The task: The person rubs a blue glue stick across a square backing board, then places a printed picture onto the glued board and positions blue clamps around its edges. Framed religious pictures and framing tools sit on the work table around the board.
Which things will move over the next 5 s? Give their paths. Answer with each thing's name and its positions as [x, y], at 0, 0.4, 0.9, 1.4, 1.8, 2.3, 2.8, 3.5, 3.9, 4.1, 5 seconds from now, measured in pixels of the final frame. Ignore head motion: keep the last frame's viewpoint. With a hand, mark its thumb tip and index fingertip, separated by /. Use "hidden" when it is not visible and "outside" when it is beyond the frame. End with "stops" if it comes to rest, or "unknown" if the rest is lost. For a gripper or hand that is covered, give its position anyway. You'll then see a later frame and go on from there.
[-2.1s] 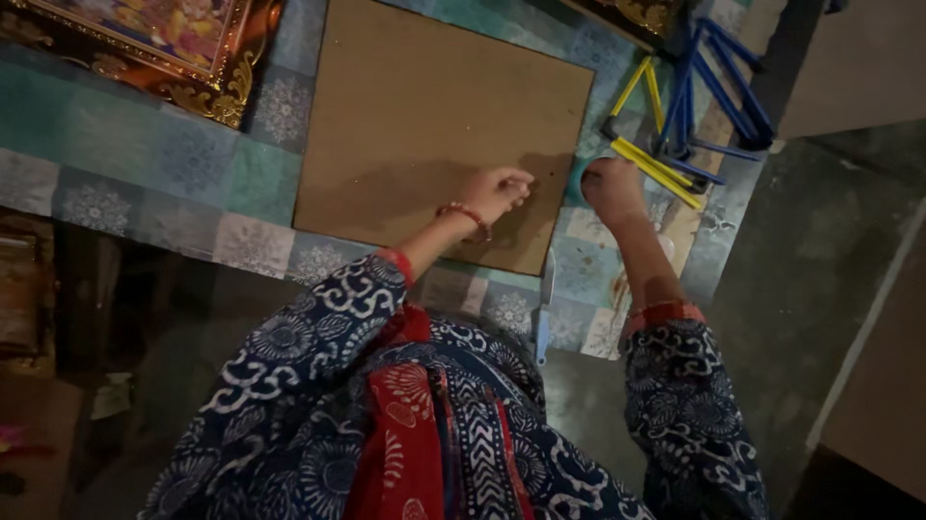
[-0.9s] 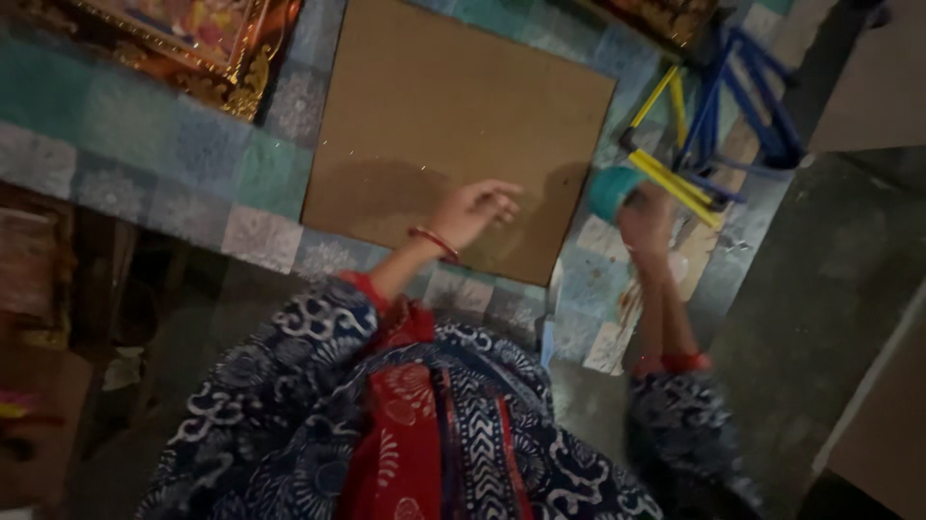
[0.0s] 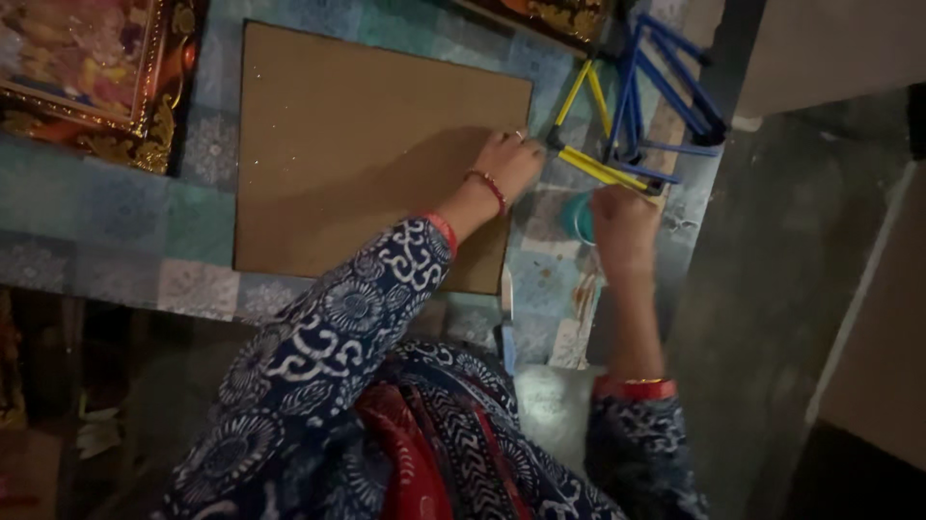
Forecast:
brown square backing board: [379, 162] [379, 162] [379, 162] [345, 172] [333, 172] [354, 168] [391, 158] [370, 168] [380, 163] [388, 161] [399, 159]
left hand: [529, 159]/[532, 158] [491, 174]/[505, 158] [522, 163]/[521, 161] [363, 244]/[357, 232] [243, 241]/[245, 239] [264, 216]/[268, 207] [274, 242]/[280, 235] [262, 245]/[271, 246] [284, 252]/[283, 247] [297, 257]/[295, 250] [301, 254]/[299, 247]
right hand: [594, 199]/[600, 201] [532, 183]/[528, 172] [536, 185]/[532, 174] [460, 271]/[465, 265] [436, 274]/[439, 268] [461, 266]/[462, 262] [492, 258]/[493, 252] [482, 259]/[483, 255] [491, 260]/[496, 254] stops

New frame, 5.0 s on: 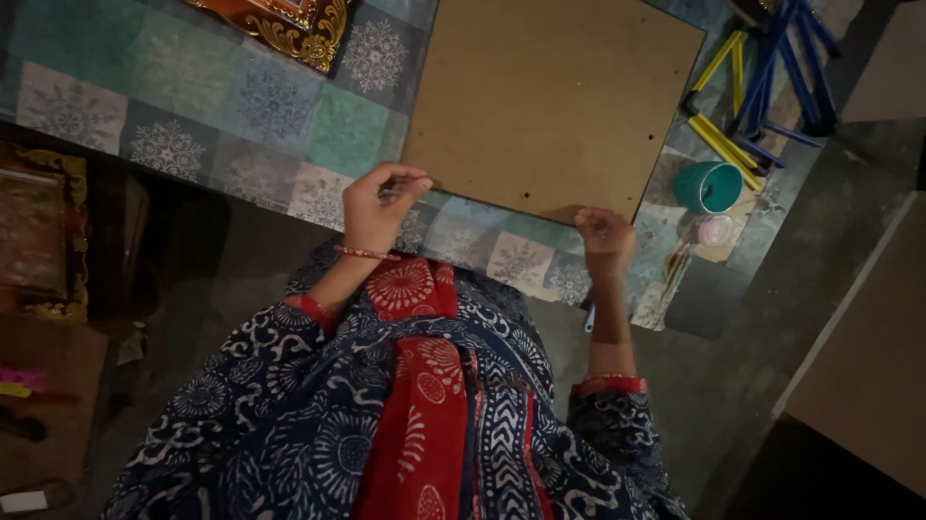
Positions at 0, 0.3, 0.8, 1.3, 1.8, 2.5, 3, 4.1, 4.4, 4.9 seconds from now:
knife with light blue handle: [590, 315] [590, 315] [590, 315] [590, 315] [590, 315] [590, 315] [590, 315] [637, 284] [633, 297] [510, 224]
left hand: [425, 181]/[421, 174] [433, 185]/[427, 178] [468, 176]/[469, 175] [458, 181]/[458, 180] [461, 176]/[460, 174] [462, 179]/[466, 176] [463, 168]/[457, 165] [445, 197]/[454, 181] [443, 199]/[457, 180] [444, 194]/[460, 175]
right hand: [578, 218]/[585, 213] [578, 216]/[588, 213] [574, 213]/[585, 209] [571, 214]/[582, 213] [572, 211]/[581, 210] [688, 245]/[733, 237] [669, 233]/[711, 227] [596, 276]/[608, 271] [616, 285]/[620, 277] [520, 240]/[516, 221]

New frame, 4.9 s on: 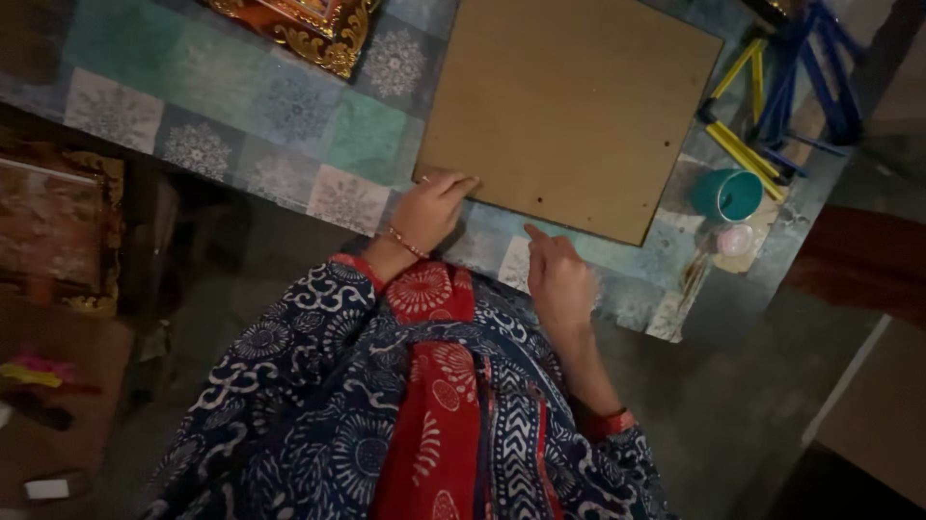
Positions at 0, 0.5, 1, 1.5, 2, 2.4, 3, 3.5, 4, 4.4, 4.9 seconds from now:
knife with light blue handle: [518, 220] [498, 213] [493, 212] [491, 235] [440, 190] [393, 197] [387, 186] [378, 185] [439, 186] [462, 191] [487, 186]
left hand: [458, 199]/[475, 180] [457, 207]/[473, 182] [462, 201]/[474, 180] [474, 217]/[492, 204] [494, 181]/[501, 177] [486, 195]/[491, 176] [486, 190]/[491, 176] [493, 200]/[496, 186] [500, 192]/[494, 183] [504, 192]/[508, 183] [524, 198]/[522, 179]
right hand: [532, 244]/[529, 226] [530, 228]/[524, 213] [530, 226]/[527, 214] [522, 251]/[527, 223] [570, 207]/[577, 189] [571, 219]/[593, 199] [567, 219]/[585, 201] [566, 214]/[584, 198] [539, 197]/[551, 186] [535, 197]/[537, 179] [537, 172]/[550, 159]

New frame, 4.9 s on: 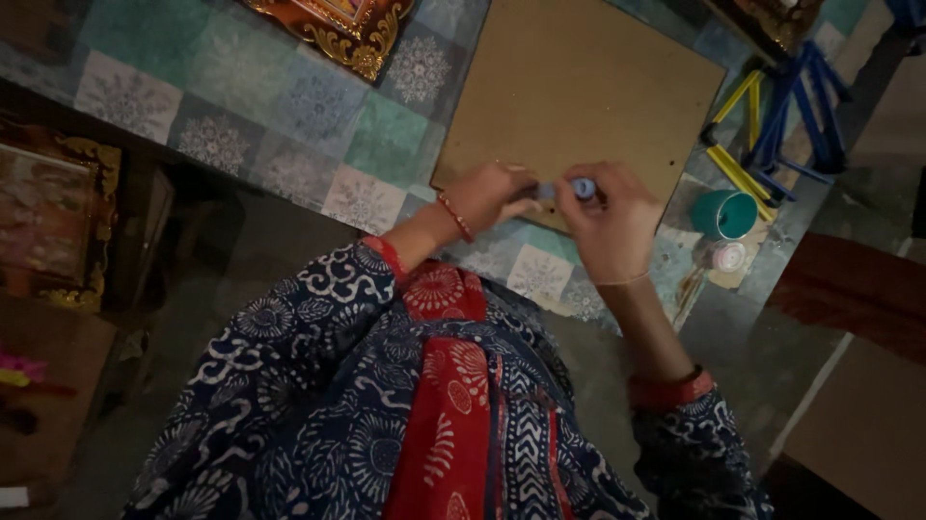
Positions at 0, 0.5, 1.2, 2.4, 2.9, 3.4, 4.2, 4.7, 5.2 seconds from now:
knife with light blue handle: [557, 191] [552, 183] [547, 178] [537, 180] [540, 209] [532, 132] [525, 132] [512, 127] [538, 117]
left hand: [534, 207]/[533, 189] [524, 198]/[527, 179] [531, 194]/[540, 176] [529, 195]/[543, 179] [542, 221]/[565, 183] [437, 178]/[452, 148] [440, 185]/[455, 154] [465, 166]/[468, 128] [517, 120]/[527, 95]
right hand: [558, 183]/[571, 171] [536, 182]/[563, 171] [548, 183]/[567, 174] [504, 196]/[509, 184] [548, 193]/[527, 175] [478, 140]/[485, 135] [479, 140]/[485, 136] [480, 143]/[479, 137] [487, 144]/[494, 141]

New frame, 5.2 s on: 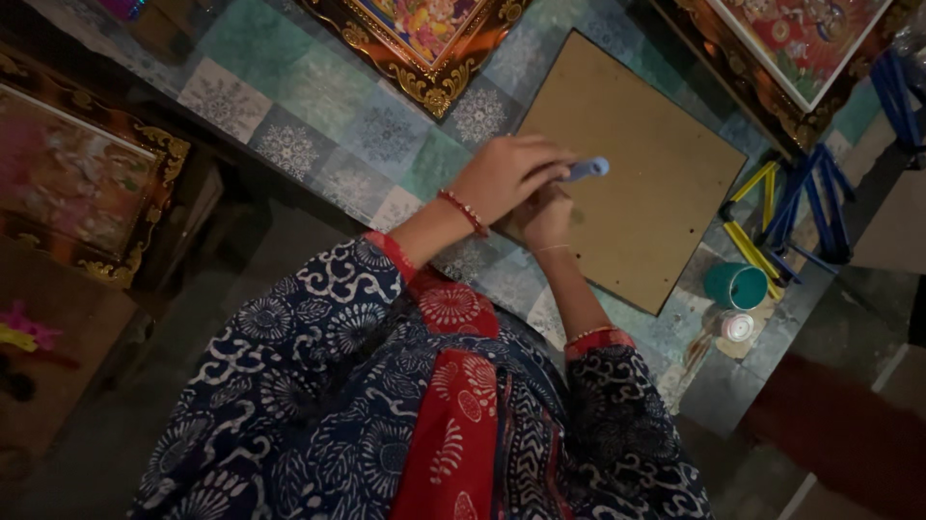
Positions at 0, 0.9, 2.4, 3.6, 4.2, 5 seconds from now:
knife with light blue handle: [576, 172] [572, 162] hidden [552, 146] [528, 153] [546, 157]
left hand: [563, 171]/[574, 151] [572, 177]/[591, 147] [557, 146]/[578, 119] [552, 160]/[571, 137] [533, 166]/[553, 138] [504, 155]/[515, 127]
right hand: [521, 190]/[528, 188] [512, 195]/[525, 171] [519, 178]/[525, 162] [514, 174]/[518, 168] [529, 158]/[510, 154] [508, 176]/[516, 174]

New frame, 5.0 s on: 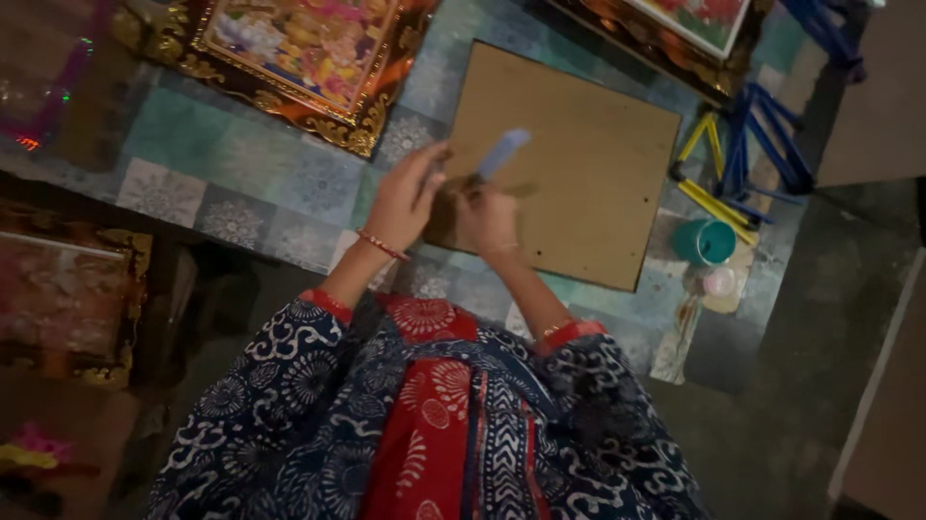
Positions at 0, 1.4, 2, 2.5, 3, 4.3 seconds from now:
knife with light blue handle: [491, 163] [538, 68] [518, 56] [524, 34] [518, 43] [520, 145]
left hand: [439, 175]/[442, 146] [442, 253]/[451, 216] [522, 68]/[513, 15] [525, 56]/[530, 38] [506, 87]/[503, 70] [465, 115]/[467, 85]
right hand: [459, 190]/[467, 186] [495, 91]/[500, 88] [489, 103]/[499, 95] [532, 31]/outside [513, 39]/[517, 3] [495, 121]/[496, 111]

